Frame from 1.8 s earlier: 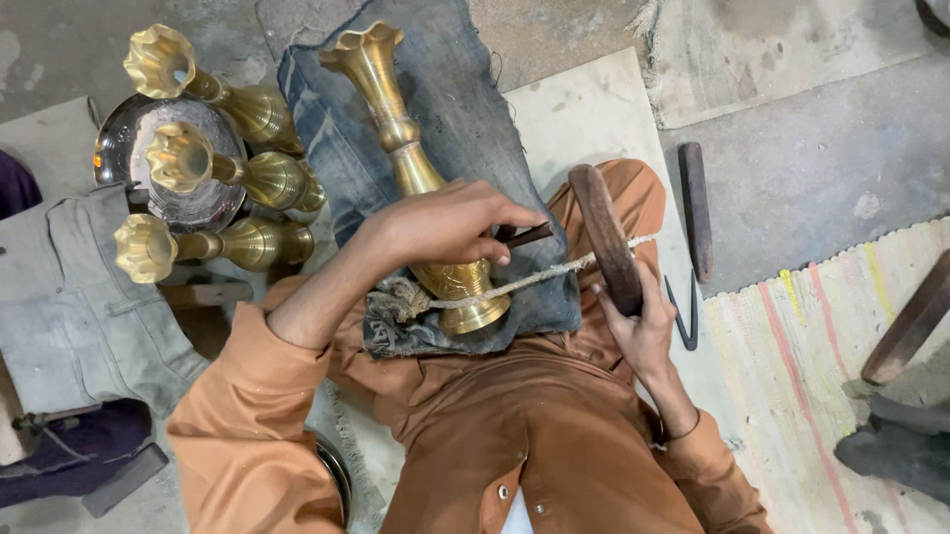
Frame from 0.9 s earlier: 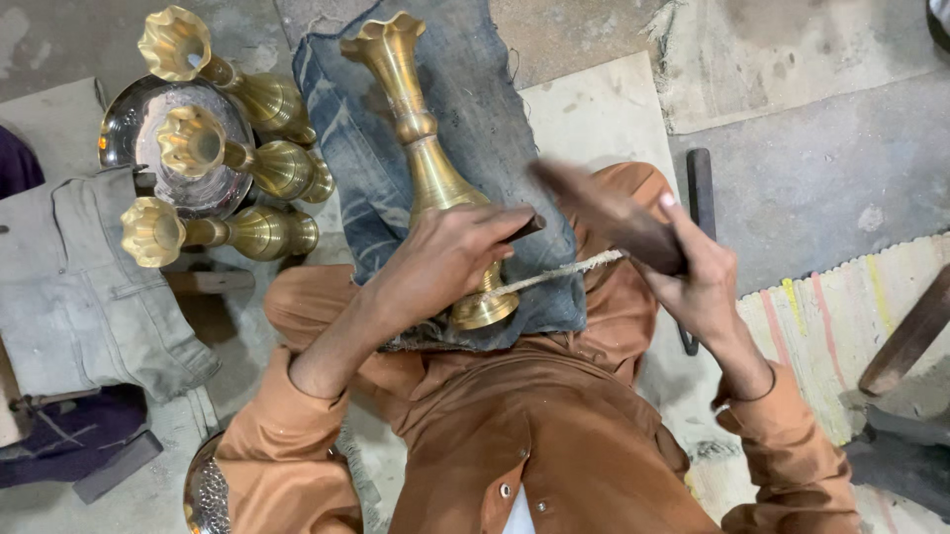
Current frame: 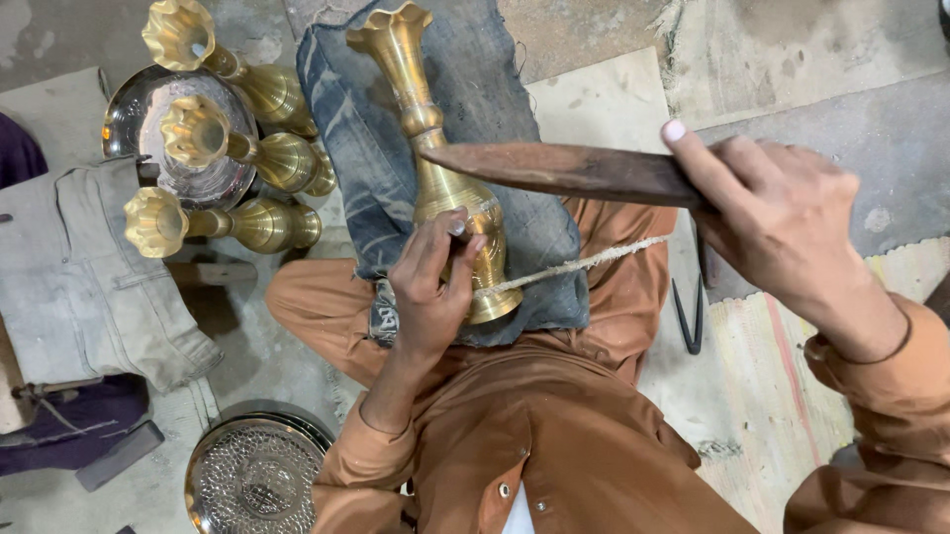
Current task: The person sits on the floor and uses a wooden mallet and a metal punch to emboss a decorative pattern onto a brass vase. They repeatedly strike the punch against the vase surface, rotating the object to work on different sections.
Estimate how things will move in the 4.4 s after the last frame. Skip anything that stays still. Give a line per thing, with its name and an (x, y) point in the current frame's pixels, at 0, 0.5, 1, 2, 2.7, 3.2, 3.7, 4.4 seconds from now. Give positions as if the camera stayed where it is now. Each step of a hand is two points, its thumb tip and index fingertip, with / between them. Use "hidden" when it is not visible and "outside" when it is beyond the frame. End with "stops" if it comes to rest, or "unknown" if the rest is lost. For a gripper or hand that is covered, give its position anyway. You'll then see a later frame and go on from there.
long dark wooden mallet stick: (586, 174) (550, 196) (553, 202) (562, 206) (587, 219) (668, 174) (608, 206) (576, 238)
small dark metal punch: (459, 230) (452, 245) (448, 255) (450, 250) (497, 233) (511, 240) (502, 244) (507, 246)
left hand: (479, 239)/(459, 213) (470, 240)/(454, 216) (472, 242)/(452, 230) (477, 251)/(452, 228) (502, 259)/(498, 230) (508, 262)/(521, 223) (499, 267)/(505, 233) (505, 265)/(508, 239)
right hand: (690, 189)/(673, 129) (632, 195)/(589, 125) (656, 194)/(594, 136) (662, 207)/(643, 148) (647, 247)/(653, 193) (630, 257)/(656, 198) (629, 253)/(656, 206) (645, 265)/(637, 214)

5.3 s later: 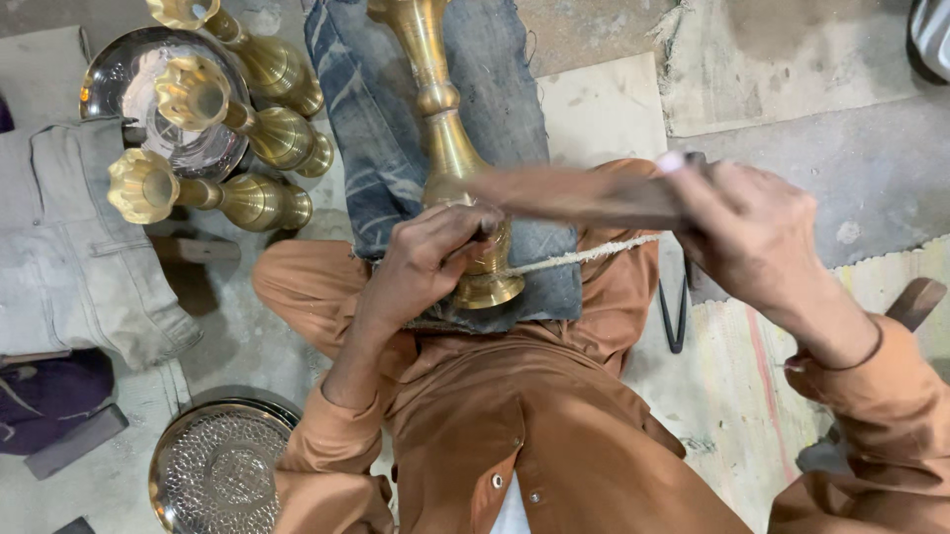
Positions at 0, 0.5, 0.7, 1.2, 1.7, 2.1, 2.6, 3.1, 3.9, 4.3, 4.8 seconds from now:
long dark wooden mallet stick: (597, 199) (568, 199) (574, 200) (590, 222) (582, 228) (571, 229) (597, 219) (562, 184) (560, 190) (584, 203) (716, 171)
small dark metal punch: (482, 228) (450, 258) (445, 270) hidden hidden hidden hidden (358, 193) (414, 111) (400, 132) (509, 161)
left hand: (488, 246)/(490, 217) (478, 248)/(465, 234) (472, 247)/(458, 238) (477, 262)/(452, 251) (472, 260)/(457, 247) (469, 260)/(448, 243) (466, 256)/(450, 241) (366, 172)/(365, 164) (477, 100)/(435, 106) (418, 145)/(417, 132) (512, 191)/(525, 161)
right hand: (675, 210)/(687, 145) (639, 193)/(568, 148) (625, 199)/(551, 152) (621, 200)/(524, 191) (636, 197)/(536, 183) (623, 206)/(526, 186) (650, 198)/(567, 174) (545, 273)/(546, 221) (529, 269)/(527, 228) (559, 274)/(558, 241) (644, 258)/(657, 213)

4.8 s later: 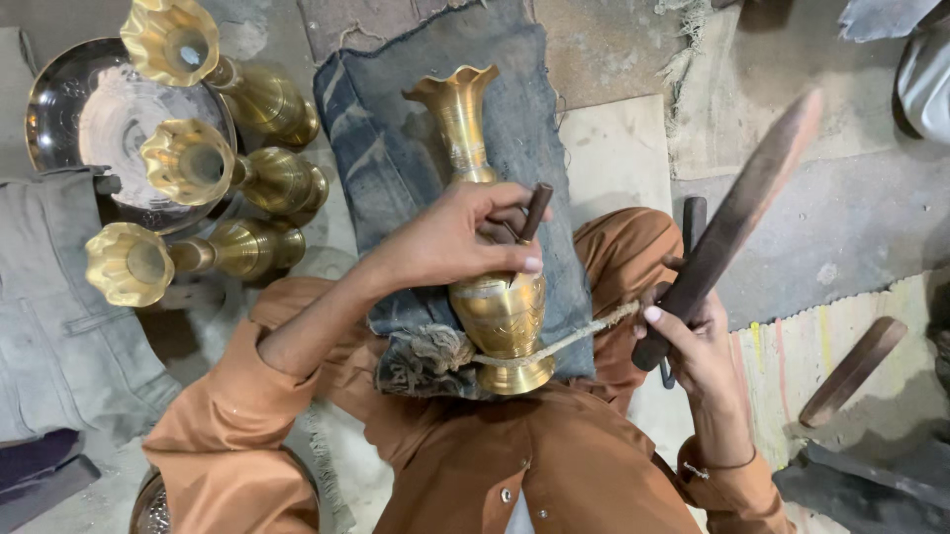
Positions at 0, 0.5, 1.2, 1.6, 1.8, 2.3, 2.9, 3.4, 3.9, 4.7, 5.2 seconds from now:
long dark wooden mallet stick: (727, 233) (739, 259) (773, 263) (670, 274) (658, 258) (659, 218) (686, 159) (626, 172) (609, 192) (615, 168) (620, 167)
small dark metal punch: (530, 225) (572, 275) (577, 275) (576, 264) (572, 253) (561, 241) (544, 232) (527, 227) (522, 230) (514, 239) (514, 240)
left hand: (534, 259)/(545, 223) (547, 303)/(605, 253) (545, 300)/(606, 260) (548, 290)/(600, 239) (551, 285)/(595, 226) (545, 273)/(578, 213) (540, 266)/(557, 202) (532, 260)/(531, 203) (529, 261)/(520, 201) (521, 265)/(508, 210) (523, 268)/(507, 213)
right hand: (652, 313)/(665, 266) (645, 323)/(677, 288) (674, 321)/(732, 295) (675, 321)/(720, 270) (674, 306)/(727, 251) (684, 277)/(710, 219) (689, 259)/(720, 191) (695, 239)/(710, 144) (694, 235)/(689, 140) (711, 219)/(693, 128) (713, 220)/(702, 124)

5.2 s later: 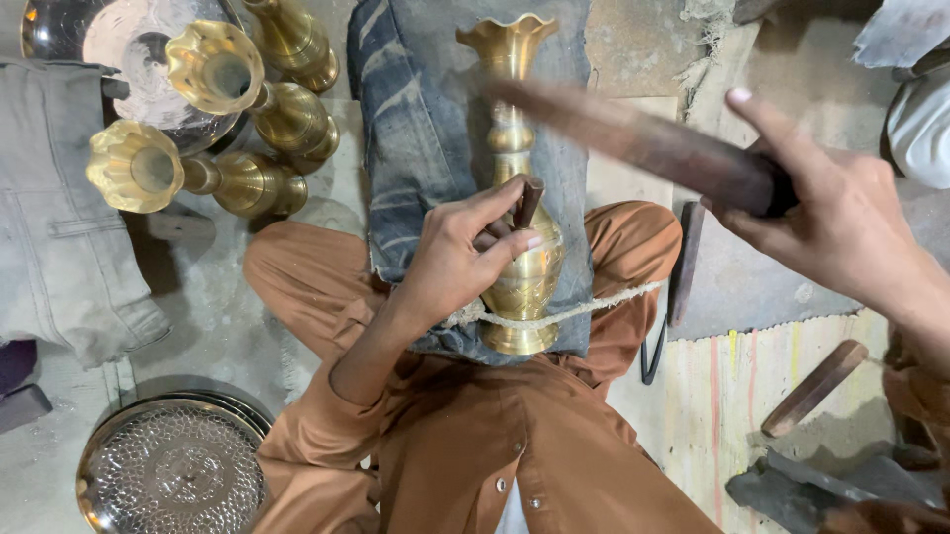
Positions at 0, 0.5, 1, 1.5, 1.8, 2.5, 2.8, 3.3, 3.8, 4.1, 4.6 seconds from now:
long dark wooden mallet stick: (641, 147) (658, 131) (649, 123) (681, 111) (635, 138) (609, 207) (631, 169) (603, 222) (594, 241) (606, 222) (627, 229)
small dark metal punch: (527, 208) (523, 216) (514, 231) (507, 223) (512, 229) (517, 247) (519, 249) (516, 261) (518, 263) (519, 265) (513, 254)
left hand: (533, 235)/(523, 179) (533, 241)/(520, 191) (529, 249)/(518, 208) (524, 245)/(510, 191) (526, 249)/(517, 206) (527, 264)/(517, 236) (527, 266)/(520, 238) (530, 271)/(524, 245) (526, 272)/(529, 252) (521, 281)/(525, 254) (527, 271)/(519, 236)
right hand: (722, 209)/(728, 110) (733, 211)/(750, 99) (730, 216)/(760, 96) (755, 212)/(804, 94) (720, 220)/(736, 107) (723, 229)/(709, 153) (710, 223)/(745, 131) (710, 230)/(719, 151) (711, 226)/(695, 172) (719, 233)/(728, 168) (738, 259)/(739, 187)

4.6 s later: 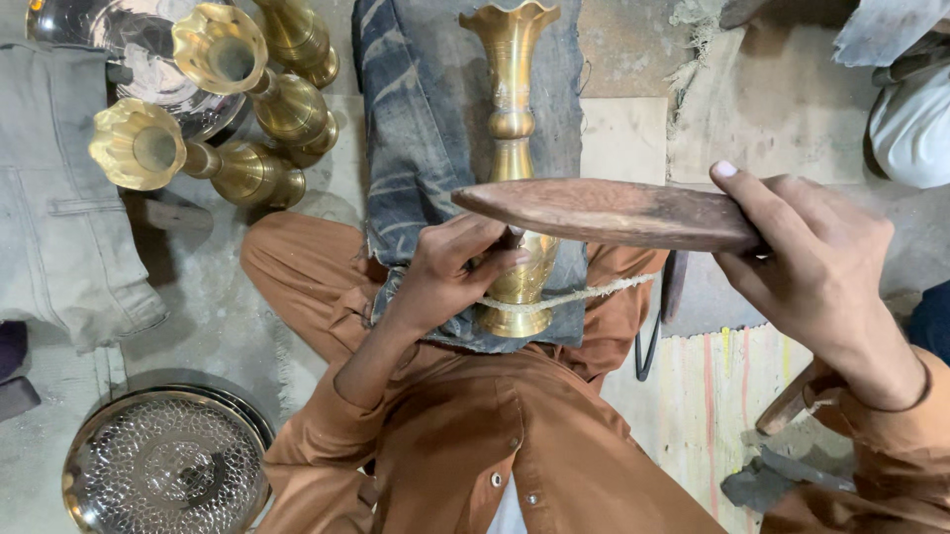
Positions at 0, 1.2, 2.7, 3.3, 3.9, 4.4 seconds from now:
long dark wooden mallet stick: (620, 215) (690, 151) (609, 160) (537, 150) (569, 116) (559, 120)
small dark metal punch: (509, 242) (516, 251) (449, 235) (453, 247) (456, 242) (453, 234)
left hand: (523, 259)/(514, 223) (514, 266)/(517, 241) (483, 234)/(459, 229) (485, 244)/(463, 233) (487, 241)/(468, 235) (487, 237)/(470, 227)
right hand: (729, 244)/(727, 170) (685, 221)/(706, 158) (720, 174)/(692, 111) (688, 110)/(582, 55) (607, 108)/(518, 68) (628, 105)/(548, 41)

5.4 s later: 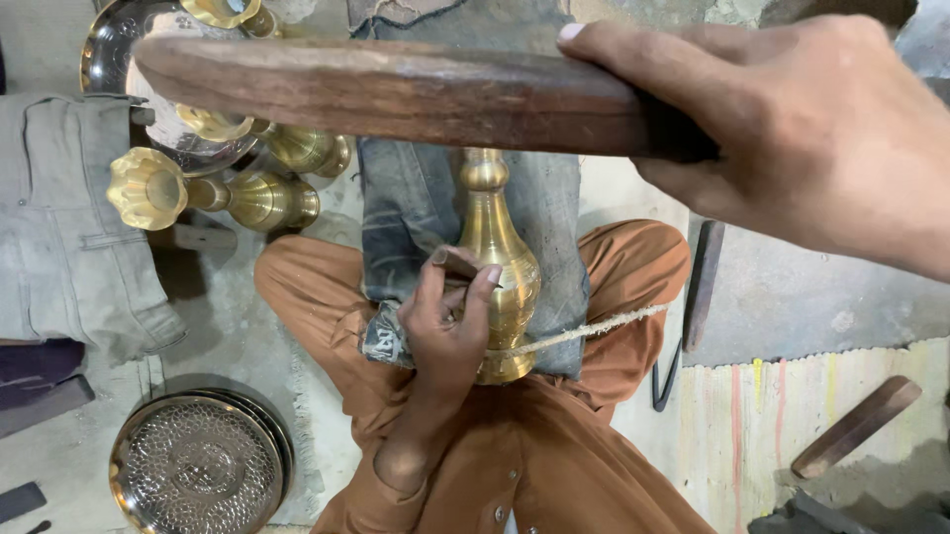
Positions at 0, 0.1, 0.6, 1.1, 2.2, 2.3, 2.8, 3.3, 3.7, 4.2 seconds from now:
long dark wooden mallet stick: (468, 98) (519, 128) (491, 126) (470, 140) (585, 190) (627, 183) (645, 234) (626, 255) (687, 212) (655, 194)
small dark metal punch: (462, 267) (460, 266) (460, 271) (467, 276) (415, 266) (361, 259) (492, 226) (542, 238) (546, 238) (541, 231)
left hand: (492, 270)/(478, 261) (489, 269)/(474, 258) (490, 272)/(474, 262) (496, 278)/(475, 261) (454, 269)/(434, 248) (410, 263)/(377, 236) (507, 258)/(509, 201) (535, 273)/(567, 218) (537, 274)/(574, 223) (538, 265)/(555, 212)
right hand: (661, 164)/(583, 42) (683, 153)/(608, 39) (681, 168)/(598, 75) (673, 192)/(603, 97) (720, 231)/(691, 144) (716, 243)/(720, 163) (640, 299)/(662, 267) (650, 305)/(665, 259) (664, 273)/(701, 236) (661, 257)/(688, 216)

